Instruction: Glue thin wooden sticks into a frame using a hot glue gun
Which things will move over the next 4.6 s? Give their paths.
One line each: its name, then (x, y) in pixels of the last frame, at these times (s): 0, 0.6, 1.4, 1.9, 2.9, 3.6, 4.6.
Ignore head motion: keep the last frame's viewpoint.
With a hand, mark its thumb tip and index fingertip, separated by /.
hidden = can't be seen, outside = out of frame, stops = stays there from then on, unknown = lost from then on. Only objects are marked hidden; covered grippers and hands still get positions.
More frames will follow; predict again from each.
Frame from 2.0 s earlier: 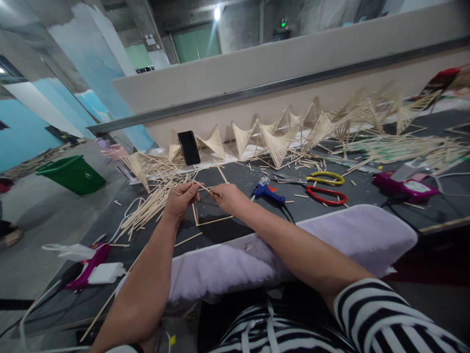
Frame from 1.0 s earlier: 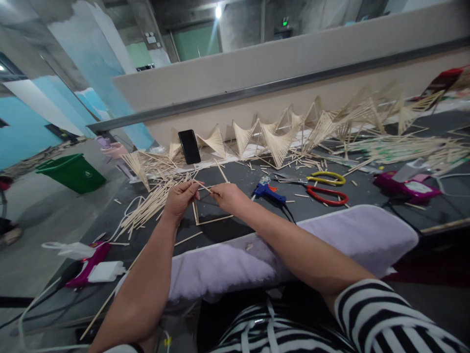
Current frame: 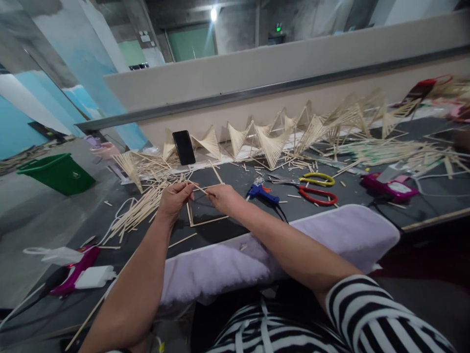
blue hot glue gun: (260, 192) (251, 192) (258, 193) (245, 180) (209, 189) (203, 189) (205, 189)
left hand: (194, 187)/(198, 186) (193, 187)/(196, 192) (193, 187)/(194, 197) (192, 187)/(195, 194) (192, 188)/(193, 198) (192, 187)/(192, 200) (192, 187)/(194, 197)
right hand: (208, 196)/(205, 199) (253, 191)/(250, 183) (271, 198)/(263, 183) (249, 198)/(244, 191) (208, 199)/(211, 194) stops

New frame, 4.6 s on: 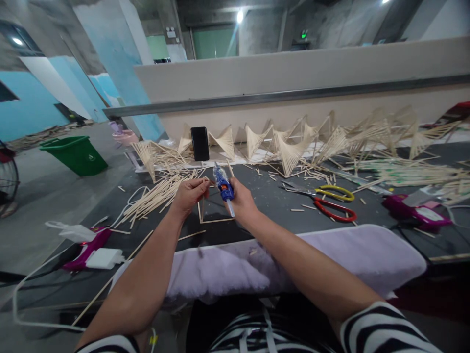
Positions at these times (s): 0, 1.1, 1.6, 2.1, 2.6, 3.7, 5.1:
blue hot glue gun: (224, 186) (230, 191) (230, 192) (230, 190) (235, 180) (230, 158) (231, 163)
right hand: (223, 195)/(225, 192) (224, 200)/(230, 204) (224, 199)/(230, 206) (224, 199)/(230, 205) (224, 196)/(231, 203) (216, 172)/(233, 182) (217, 178)/(231, 187)

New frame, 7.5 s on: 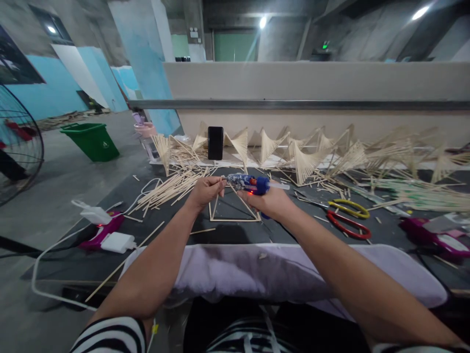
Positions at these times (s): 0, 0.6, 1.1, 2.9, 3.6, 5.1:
blue hot glue gun: (253, 183) (255, 183) (257, 175) (293, 202) (299, 213) (299, 213)
left hand: (227, 182)/(224, 195) (228, 181)/(224, 195) (228, 182)/(229, 188) (228, 182)/(231, 186) (229, 181)/(231, 187) (225, 182)/(230, 183)
right hand: (241, 193)/(249, 199) (240, 193)/(250, 200) (242, 183)/(251, 197) (290, 213)/(296, 201) (280, 196)/(274, 194) (240, 196)/(233, 196)

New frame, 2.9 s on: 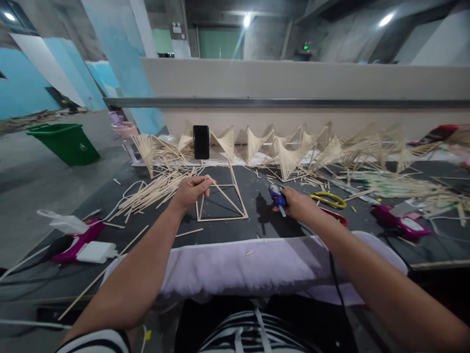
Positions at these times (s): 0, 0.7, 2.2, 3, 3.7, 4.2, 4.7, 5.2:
blue hot glue gun: (278, 198) (283, 208) stops
right hand: (275, 209)/(280, 197) (263, 193)/(257, 191) (225, 196)/(219, 195) (225, 195)/(220, 196) (250, 187)/(245, 188) (246, 194)/(241, 194) (249, 188)/(243, 190) (250, 187)/(244, 185)

